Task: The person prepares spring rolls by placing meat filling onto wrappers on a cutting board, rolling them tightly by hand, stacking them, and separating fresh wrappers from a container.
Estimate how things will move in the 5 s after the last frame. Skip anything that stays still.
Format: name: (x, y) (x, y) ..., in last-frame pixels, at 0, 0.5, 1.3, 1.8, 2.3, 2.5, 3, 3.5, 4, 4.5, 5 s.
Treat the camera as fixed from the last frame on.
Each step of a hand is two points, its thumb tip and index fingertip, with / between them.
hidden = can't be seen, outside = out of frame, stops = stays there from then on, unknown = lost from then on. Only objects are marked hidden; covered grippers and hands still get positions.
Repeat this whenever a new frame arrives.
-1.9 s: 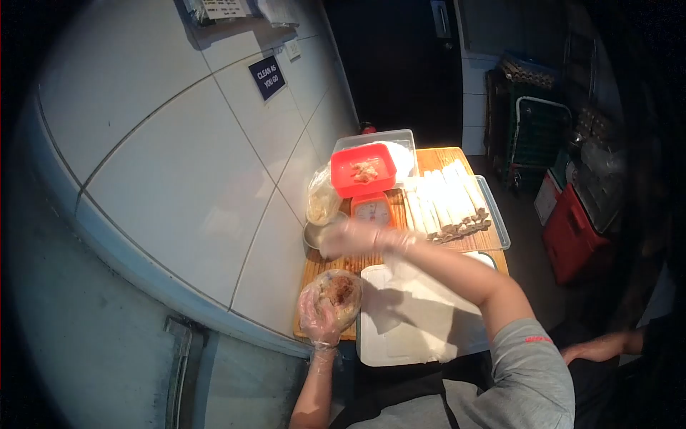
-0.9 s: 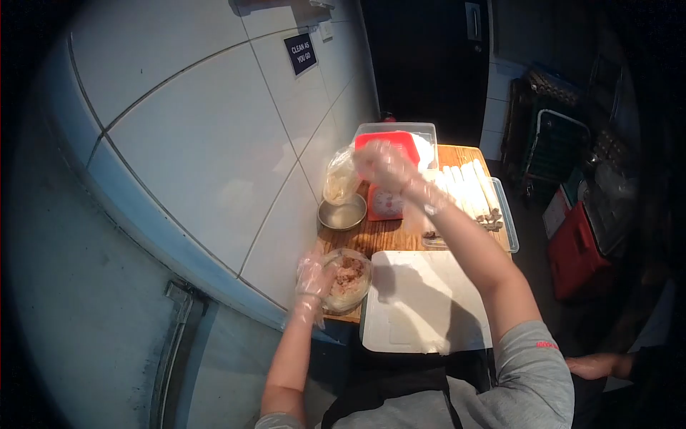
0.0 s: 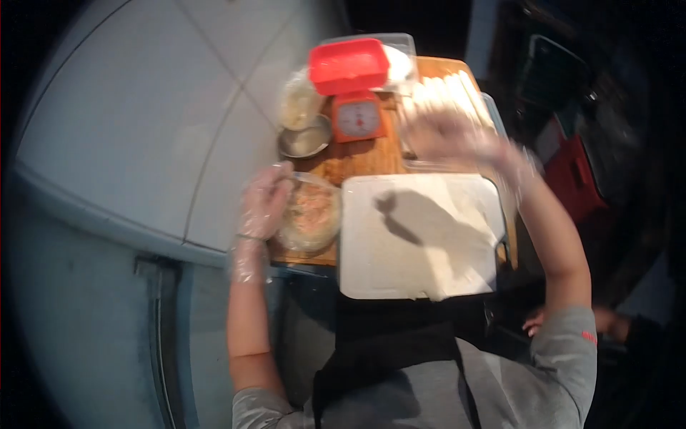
clear plastic bag of meat filling: (309, 212) (310, 214) (311, 201) (313, 202) (315, 208) (309, 205) (303, 196) stops
portion of pink meat filling: hidden (423, 232) (421, 242) (421, 242) (421, 242) (421, 242) (427, 241) (438, 248) (434, 253) (421, 257) (418, 258)
left hand: (289, 188)/(285, 166) (317, 205)/(315, 199) (294, 157)/(294, 160) (299, 184)/(296, 174) (301, 181)/(302, 174) (295, 189)/(292, 177) (371, 234)/(370, 197) (439, 263)/(443, 236) (425, 264)/(428, 243) (418, 261)/(417, 245) (420, 263)/(418, 242)
right hand: (412, 149)/(404, 137) (421, 235)/(415, 206) (311, 168)/(314, 170) (312, 156)/(307, 157) (311, 164)/(312, 164) (304, 176)/(307, 171) (429, 257)/(415, 227) (440, 252)/(433, 237) (435, 256)/(436, 246) (425, 261)/(424, 248) (426, 260)/(426, 248)

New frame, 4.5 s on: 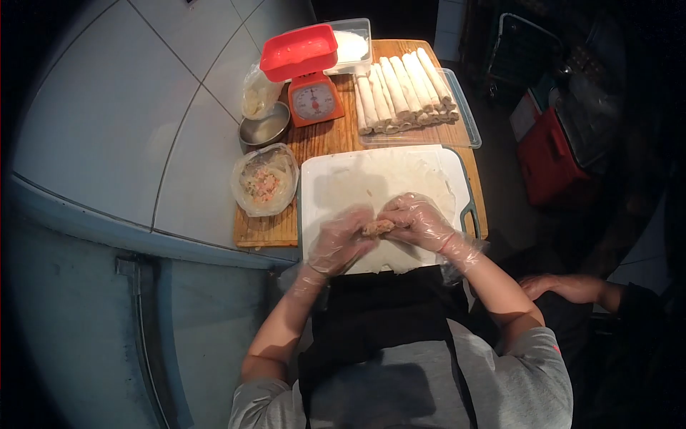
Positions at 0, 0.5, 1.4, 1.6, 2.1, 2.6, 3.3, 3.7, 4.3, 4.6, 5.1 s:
portion of pink meat filling: (377, 227) (374, 228) (367, 230) (365, 232) (368, 230) (371, 230) (393, 225) (408, 220) (409, 220) (386, 226) (366, 228)
left hand: (377, 232)/(375, 217) (378, 234)/(374, 212) (358, 245)/(358, 224) (361, 240)/(358, 224) (367, 239)/(367, 224) (370, 240)/(368, 228) (390, 234)/(390, 223) (396, 228)/(400, 218) (397, 235)/(400, 201) (386, 234)/(384, 193) (370, 238)/(361, 193)
right hand: (386, 233)/(384, 220) (386, 232)/(385, 219) (370, 239)/(376, 227) (371, 235)/(378, 225) (378, 238)/(374, 224) (387, 234)/(385, 218) (400, 237)/(398, 219) (415, 232)/(411, 215) (419, 235)/(412, 205) (399, 237)/(397, 222) (378, 238)/(385, 228)

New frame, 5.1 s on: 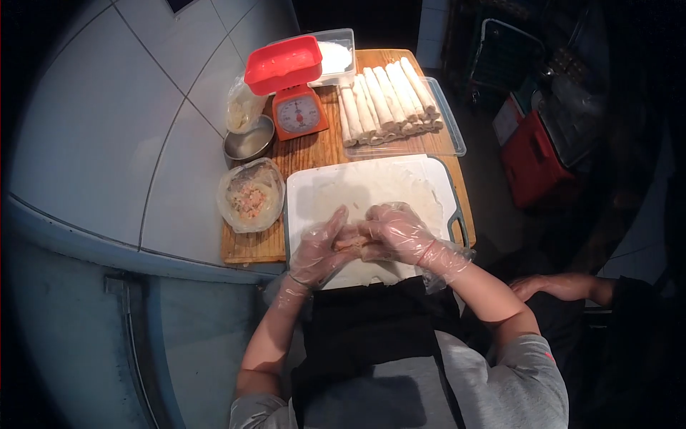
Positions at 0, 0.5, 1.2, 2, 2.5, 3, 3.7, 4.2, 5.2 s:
portion of pink meat filling: (354, 241) (350, 243) (349, 243) (367, 239) (377, 239) (386, 236) (405, 234) (383, 236) (383, 236)
left hand: (358, 251)/(348, 207) (333, 261)/(322, 219) (346, 253)/(341, 231) (300, 259)/(277, 232) (309, 256)/(298, 234) (354, 257)/(346, 228) (408, 244)/(409, 227) (359, 221)/(358, 200) (339, 271)/(344, 243)
right hand: (366, 250)/(373, 240) (362, 254)/(356, 231) (363, 250)/(366, 239) (391, 244)/(389, 228) (413, 241)/(406, 224) (412, 244)/(406, 215) (425, 242)/(421, 223) (441, 236)/(441, 209) (402, 285)/(395, 267)

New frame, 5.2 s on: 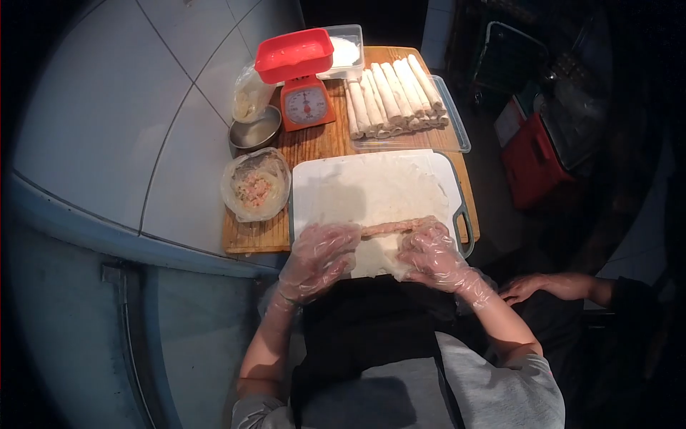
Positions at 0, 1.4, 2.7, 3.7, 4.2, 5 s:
thin spring roll wrapper: (384, 217) (386, 221) (386, 220) (403, 218) (382, 208) (413, 203)
left hand: (346, 261)/(353, 232) (376, 234)/(376, 215) (367, 237)/(365, 213) (389, 233)/(387, 204) (408, 271)/(398, 230) (377, 226)/(381, 204)
right hand: (408, 277)/(401, 258) (391, 229)/(388, 213) (394, 233)/(393, 215) (408, 233)/(410, 218) (406, 257)/(395, 227) (438, 216)/(434, 197)

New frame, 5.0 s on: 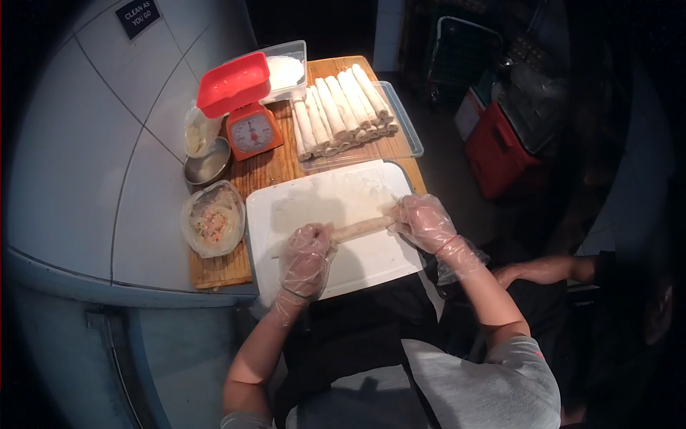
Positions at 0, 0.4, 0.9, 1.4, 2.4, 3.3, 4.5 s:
thin spring roll wrapper: (356, 224) (356, 225) (358, 223) (358, 223) (310, 235) (332, 214) (321, 231)
left hand: (332, 247)/(332, 225) (354, 244)/(356, 221) (351, 247)/(358, 221) (352, 244)/(358, 226) (289, 262)/(287, 244) (283, 236)/(265, 227) (288, 245)/(251, 222)
right hand: (392, 227)/(386, 209) (375, 234)/(368, 224) (376, 237)/(371, 222) (372, 244)/(366, 222) (321, 247)/(310, 232) (308, 247)/(299, 242) (306, 217)/(288, 219)

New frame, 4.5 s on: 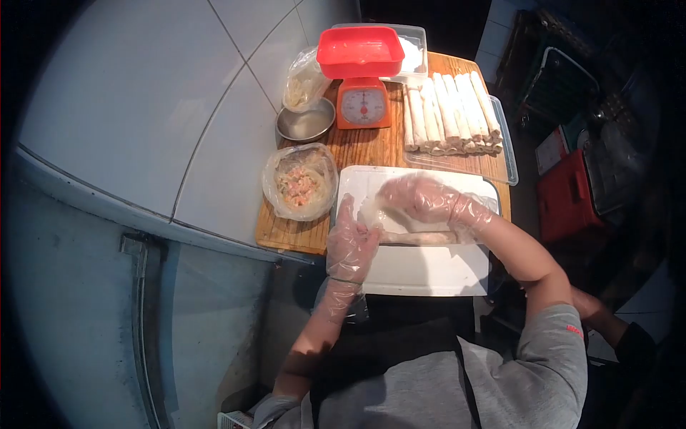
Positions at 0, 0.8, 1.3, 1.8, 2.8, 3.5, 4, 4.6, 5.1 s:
thin spring roll wrapper: (414, 230) (438, 209) (424, 226) (414, 219) (429, 210) (424, 216) (426, 214) (421, 213) (455, 218)
left hand: (377, 233)/(345, 198) (395, 267)/(403, 235) (384, 225)/(398, 199) (378, 215)/(382, 193) (453, 240)/(463, 227) (464, 245)/(478, 232) (467, 234)/(479, 222) (456, 234)/(468, 225) (452, 233)/(458, 216)
right hand: (403, 210)/(385, 207) (396, 235)/(378, 219) (426, 252)/(420, 243) (421, 219)/(417, 214) (483, 234)/(479, 230) (470, 221)/(467, 211) (497, 236)/(489, 231) (467, 246)/(472, 226) (456, 252)/(464, 245)

